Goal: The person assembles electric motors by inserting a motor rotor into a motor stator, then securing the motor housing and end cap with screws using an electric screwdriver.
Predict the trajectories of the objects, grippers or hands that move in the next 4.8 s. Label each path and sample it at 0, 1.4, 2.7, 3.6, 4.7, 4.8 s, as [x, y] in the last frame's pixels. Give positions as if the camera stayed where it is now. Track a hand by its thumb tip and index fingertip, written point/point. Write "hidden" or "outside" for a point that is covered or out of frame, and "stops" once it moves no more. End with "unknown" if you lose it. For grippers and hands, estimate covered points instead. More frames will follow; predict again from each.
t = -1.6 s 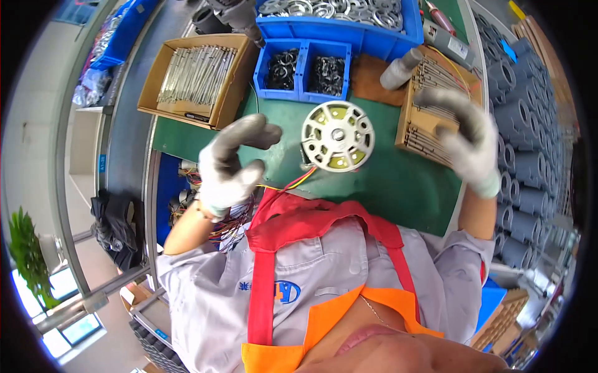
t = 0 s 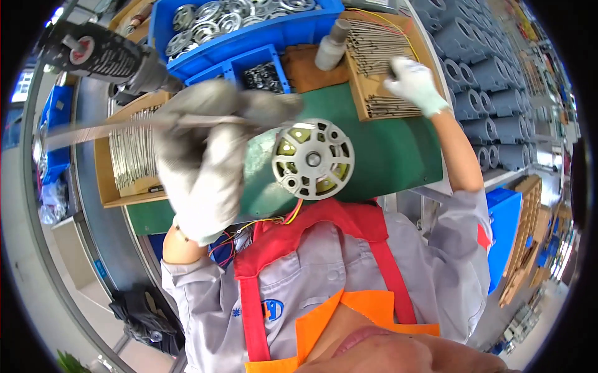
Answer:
assembled grey motor with wires: [313, 159] [323, 169] [315, 179] [316, 167] [293, 163] [291, 164]
long steel screw: [159, 124] [363, 92] [355, 112] [345, 108] hidden hidden
left hand: [231, 130]/[218, 95] [321, 129]/[329, 111] [307, 145]/[315, 132] [308, 140]/[316, 126] [324, 211]/[307, 118] [321, 216]/[307, 119]
right hand: [392, 80]/[395, 71] [366, 200]/[337, 179] [338, 224]/[327, 194] [344, 210]/[326, 194] [316, 165]/[308, 129] [313, 168]/[307, 128]

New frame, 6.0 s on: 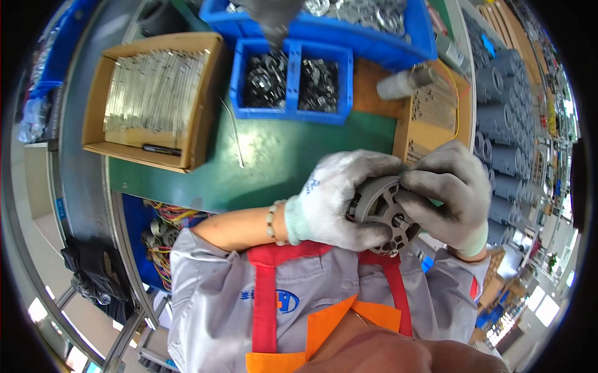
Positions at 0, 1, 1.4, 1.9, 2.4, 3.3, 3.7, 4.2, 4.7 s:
assembled grey motor with wires: [383, 211] [379, 232] [373, 234] [368, 232] [402, 226] [397, 222] [367, 244] [415, 248] [400, 213]
black electric screwdriver: [274, 17] [481, 186] [475, 183] [469, 182] [472, 97] [491, 142] [443, 150] [453, 65] outside
left hand: [381, 232]/[398, 167] [371, 158]/[380, 130] [372, 164]/[381, 136] [370, 163]/[379, 127] [366, 178]/[386, 140] [362, 162]/[383, 135] [374, 158]/[373, 123] [384, 195]/[388, 129] [362, 172]/[360, 110]
right hand: [403, 205]/[411, 181] [435, 288]/[497, 243] [409, 308]/[443, 279] [415, 319]/[448, 287] [483, 211]/[515, 151] [468, 275]/[516, 207] [400, 305]/[441, 255] [502, 213]/[533, 120] [460, 215]/[489, 128]

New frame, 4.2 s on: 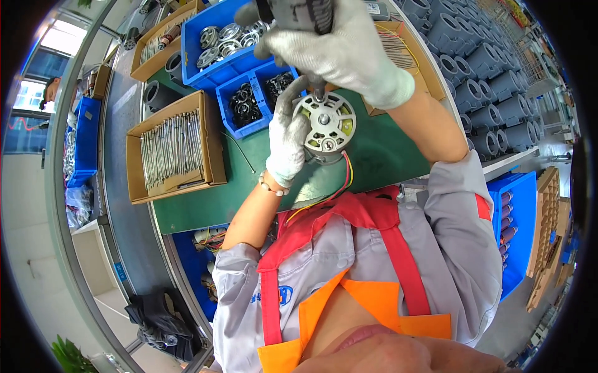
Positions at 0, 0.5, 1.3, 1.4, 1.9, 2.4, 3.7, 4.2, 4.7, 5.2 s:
assembled grey motor with wires: [324, 124] [318, 130] [328, 117] [329, 116] [335, 107] [222, 222] [143, 208] [126, 217] stops
black electric screwdriver: [304, 15] [244, 9] [276, 63] [273, 56] [234, 31] stops
left hand: [307, 116]/[304, 83] [298, 118]/[288, 85] [305, 121]/[300, 105] [302, 120]/[299, 102] [349, 150]/[324, 90] [220, 271]/[180, 214] [143, 206]/[135, 213] [142, 230]/[144, 225] [120, 251]/[114, 248] [149, 261]/[138, 268]
right hand: [269, 40]/outside [269, 66]/[257, 28] [289, 148]/[265, 81] [293, 129]/[267, 63] [343, 146]/[348, 113] [307, 170]/[290, 177] [296, 160]/[286, 157] [291, 175]/[280, 171] [306, 201]/[294, 192] [388, 9]/outside

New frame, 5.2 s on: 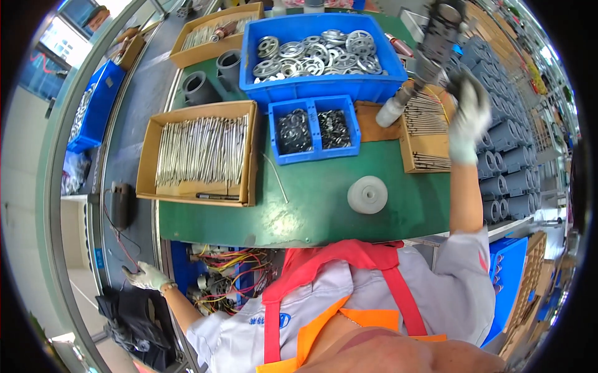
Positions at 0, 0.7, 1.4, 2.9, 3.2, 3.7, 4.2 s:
round metal end cap: hidden [377, 167] [312, 169] [360, 187] [365, 192] stops
red and copper motor rotor: hidden hidden hidden [451, 213] [440, 220] [437, 221] [443, 222]
left hand: [139, 260]/[125, 264] [288, 141]/[294, 132] [271, 116]/[273, 109] [371, 208]/[368, 175] [378, 212]/[367, 175] stops
right hand: [459, 87]/[454, 76] [384, 166]/[385, 156] [514, 265]/[518, 263] [438, 220]/[456, 195] [431, 228]/[444, 203] [430, 225]/[439, 207] [440, 231]/[447, 204]

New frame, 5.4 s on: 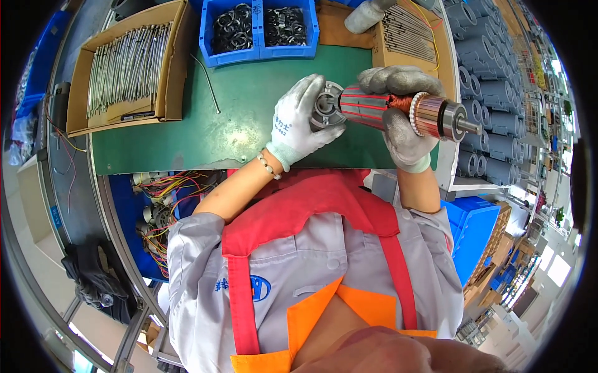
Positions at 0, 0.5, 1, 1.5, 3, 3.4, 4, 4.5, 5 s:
round metal end cap: [325, 105] [319, 117] [317, 114] hidden [320, 104] [320, 104] [321, 109] hidden hidden
red and copper motor rotor: [397, 111] [353, 92] [337, 95] hidden [316, 96] [316, 96] hidden hidden [343, 117]
white and metal cylindrical guide sleeve: [367, 15] [367, 15] [375, 14] [350, 36] [363, 50] [363, 50] [363, 50] [397, 108] outside
grey cylindrical stator housing: hidden hidden hidden hidden [387, 134] [384, 153] hidden [346, 103] [346, 105]
left hand: [337, 128]/[328, 86] [340, 128]/[323, 82] [340, 130]/[314, 74] [314, 115]/[313, 97] [374, 166]/[369, 106] [378, 178]/[391, 119] unknown
right hand: [374, 113]/[393, 82] [325, 100]/[334, 77] [381, 3]/[402, 1] [383, 90]/[389, 28] [409, 160]/[407, 143] [418, 177]/[413, 150] [344, 122]/[358, 54] [366, 132]/[366, 47] unknown

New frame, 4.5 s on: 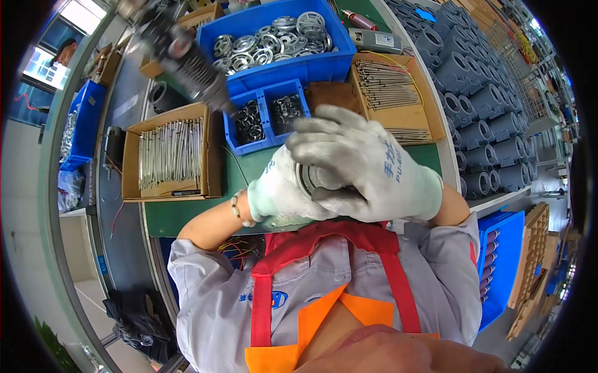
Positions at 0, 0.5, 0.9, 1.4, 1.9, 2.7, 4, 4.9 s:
red and copper motor rotor: hidden [340, 180] [351, 188] [359, 189] [357, 189] [367, 188] [367, 197] [370, 197]
white and metal cylindrical guide sleeve: [325, 175] [369, 63] [337, 94] [337, 94] [337, 94] [337, 94] hidden hidden
grey cylindrical stator housing: [316, 175] [339, 182] [346, 190] [350, 192] [349, 192] [353, 192] [353, 198] [354, 199]
left hand: [332, 213]/[336, 141] [334, 208]/[329, 143] [316, 223]/[302, 152] [328, 185]/[312, 156] [328, 187]/[312, 154] [324, 184]/[313, 151] [318, 185]/[311, 159] [329, 193]/[316, 158]
right hand: [319, 193]/[299, 148] [413, 47]/[406, 21] [361, 75]/[368, 53] [337, 197]/[334, 142] [330, 209]/[329, 133] [331, 194]/[335, 133] [332, 209]/[347, 141] [353, 191]/[349, 147]

